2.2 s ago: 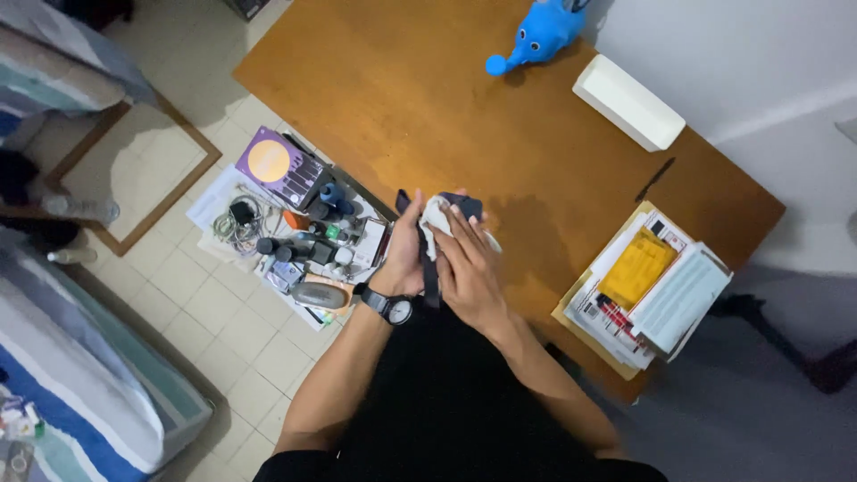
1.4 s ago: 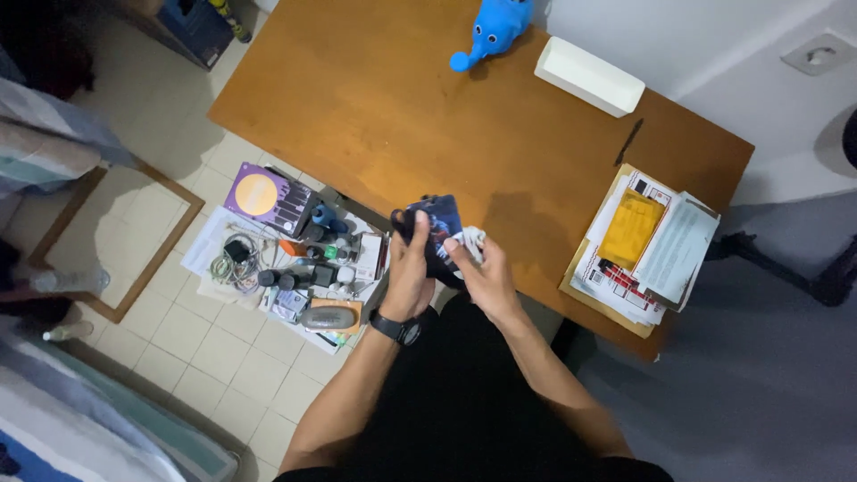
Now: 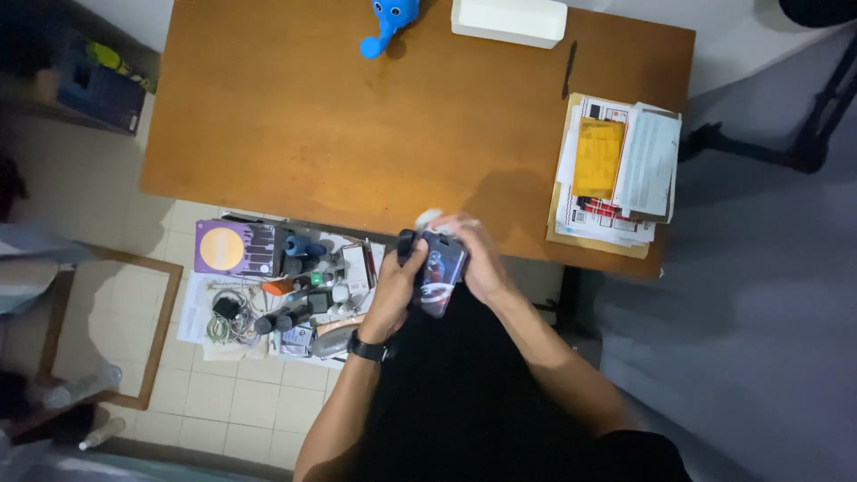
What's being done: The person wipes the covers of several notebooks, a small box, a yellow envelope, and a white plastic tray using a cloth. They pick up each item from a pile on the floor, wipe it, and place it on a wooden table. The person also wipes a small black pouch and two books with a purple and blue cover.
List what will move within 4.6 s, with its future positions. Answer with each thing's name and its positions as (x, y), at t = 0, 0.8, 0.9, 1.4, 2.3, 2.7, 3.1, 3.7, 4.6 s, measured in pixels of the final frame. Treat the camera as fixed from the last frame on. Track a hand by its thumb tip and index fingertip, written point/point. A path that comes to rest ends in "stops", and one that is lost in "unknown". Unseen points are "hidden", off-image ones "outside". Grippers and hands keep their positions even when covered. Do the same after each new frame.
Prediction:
small dark printed pouch with strap: (437, 270) (392, 235) (393, 230) (448, 212) (518, 134) (532, 119) (535, 105) (526, 123) (527, 114)
white wiping cloth: (431, 220) (430, 254) (431, 274) (442, 257) (460, 231) stops
left hand: (425, 232)/(432, 245) (373, 219)/(380, 217) (366, 221)/(372, 218) (437, 191)/(442, 191) (504, 121)/(501, 131) (509, 115)/(499, 117) (500, 124)/(493, 123) (501, 137)/(500, 136) (387, 298)/(390, 292)
right hand: (443, 227)/(434, 222) (411, 256)/(414, 245) (417, 257)/(421, 254) (461, 194)/(471, 160) (530, 127)/(526, 122) (540, 119)/(544, 111) (538, 101)/(544, 92) (533, 117)/(537, 124) (415, 188)/(407, 172)

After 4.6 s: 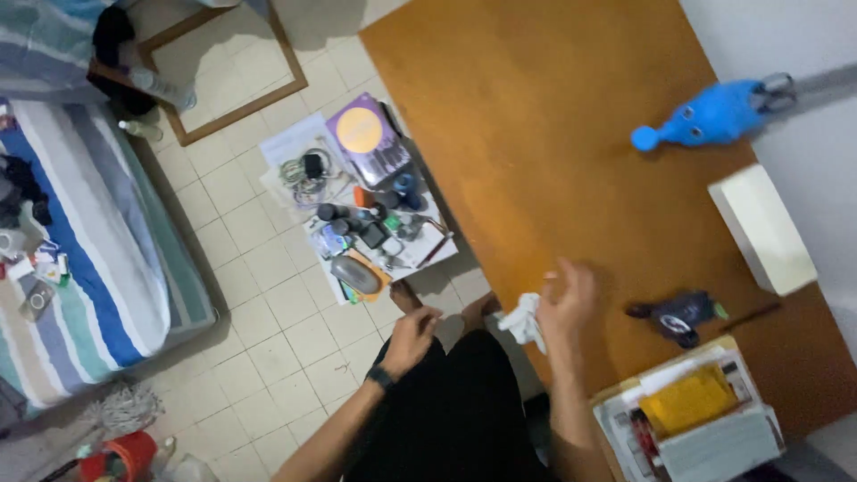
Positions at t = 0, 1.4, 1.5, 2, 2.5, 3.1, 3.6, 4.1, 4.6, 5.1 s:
white wiping cloth: (522, 321) (522, 321) (522, 321) (522, 321) (525, 311) (523, 255) (590, 264) (502, 224) (531, 256) (496, 280)
purple Rapijali book: (367, 139) (357, 131) (350, 128) (342, 168) (428, 236) (505, 281) (483, 269) (445, 311) (437, 300) (414, 253)
left hand: (438, 320)/(442, 316) (351, 149)/(353, 156) (343, 147)/(347, 155) (326, 166)/(325, 160) (401, 222)/(409, 212) (453, 257)/(490, 260) (438, 250)/(470, 258) (436, 280)/(445, 274) (429, 286)/(430, 276) (417, 250)/(395, 235)
right hand: (552, 278)/(562, 263) (367, 136)/(386, 137) (356, 133)/(377, 133) (380, 190)/(392, 183) (523, 317)/(531, 300) (493, 269)/(475, 240) (594, 274)/(595, 254) (516, 273)/(507, 239) (525, 267)/(530, 238) (455, 287)/(449, 267)

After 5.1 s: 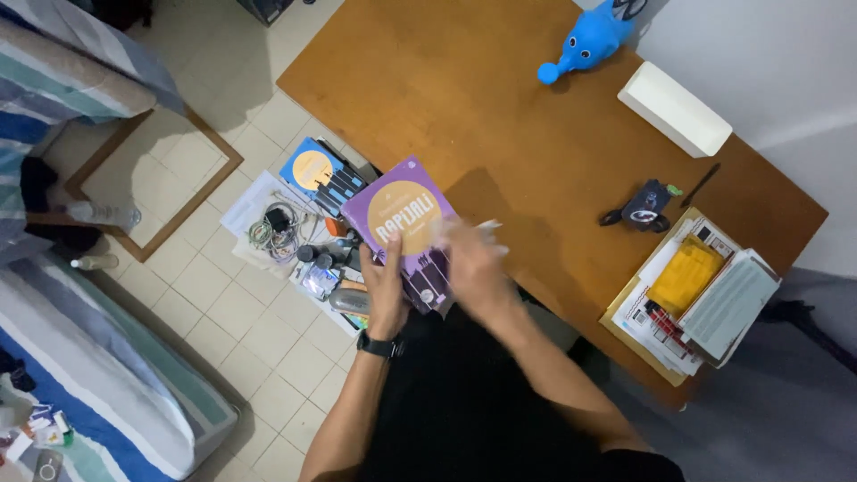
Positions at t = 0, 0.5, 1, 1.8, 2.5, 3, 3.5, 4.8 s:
white wiping cloth: (485, 238) (491, 189) (524, 212) (524, 212) (524, 212) (524, 212) (524, 212) (506, 200)
purple Rapijali book: (406, 233) (422, 246) (442, 81) outside stops
blue Rapijali book: (321, 177) (321, 177) (321, 177) (321, 177) (321, 177) (321, 167) (326, 171) (434, 221)
left hand: (407, 221)/(382, 226) (432, 247)/(400, 240) (428, 60)/(418, 83) outside (440, 38)/(428, 31) (315, 182)/(305, 189) (319, 174)/(310, 188) (398, 196)/(399, 198)
right hand: (452, 244)/(441, 229) (501, 197)/(484, 179) (505, 160)/(503, 154) (514, 4)/(539, 5) (463, 43)/(480, 30) (337, 166)/(343, 154) (347, 173)/(358, 166) (529, 208)/(526, 205)

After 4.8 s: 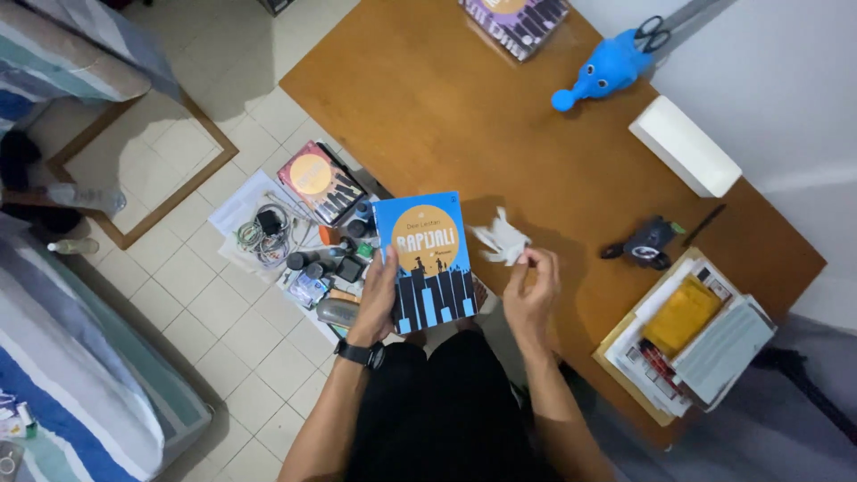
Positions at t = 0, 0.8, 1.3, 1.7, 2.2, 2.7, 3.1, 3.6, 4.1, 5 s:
white wiping cloth: (502, 238) (477, 273) (515, 244) (474, 242) (420, 239) (479, 208) stops
blue Rapijali book: (426, 261) (490, 254) (474, 278) (447, 260) (436, 246) (463, 119) (502, 19) (506, 19) (507, 21) (540, 9)
left hand: (390, 239)/(391, 235) (463, 259)/(474, 261) (468, 274)/(461, 260) (422, 267)/(405, 265) (408, 245)/(397, 251) (444, 89)/(435, 92) outside/(462, 0) outside/(464, 1) (487, 9)/(466, 8) (291, 329)/(296, 330)
right hand: (527, 256)/(524, 252) (489, 331)/(473, 300) (539, 248)/(508, 243) (482, 287)/(491, 271) (419, 277)/(416, 245) (527, 158)/(520, 156) (535, 36)/(555, 27) (532, 18)/(551, 22) (532, 18)/(550, 24) (331, 189)/(336, 172)

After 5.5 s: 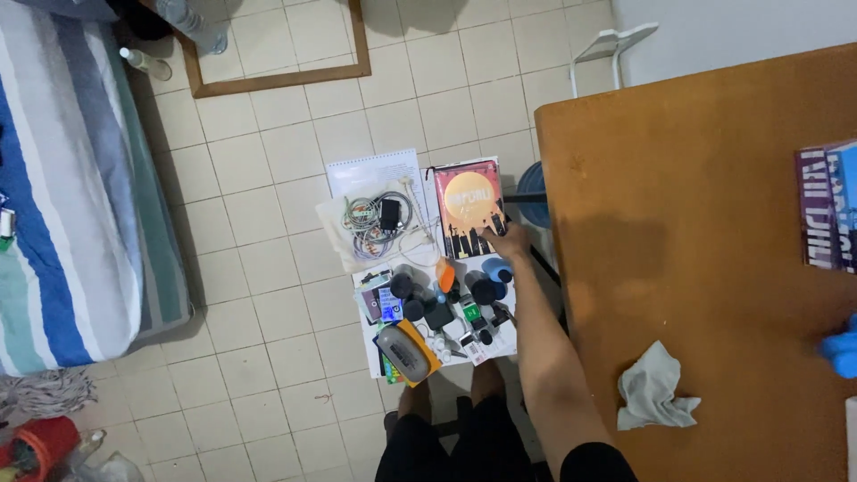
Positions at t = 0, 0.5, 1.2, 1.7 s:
white wiping cloth: (655, 391) (655, 391) (659, 372) outside
red-orange Rapijali book: (470, 209) (461, 203) (581, 371) (664, 460)
right hand: (471, 231)/(493, 240) (470, 224)/(494, 216) (636, 382)/(656, 362) outside

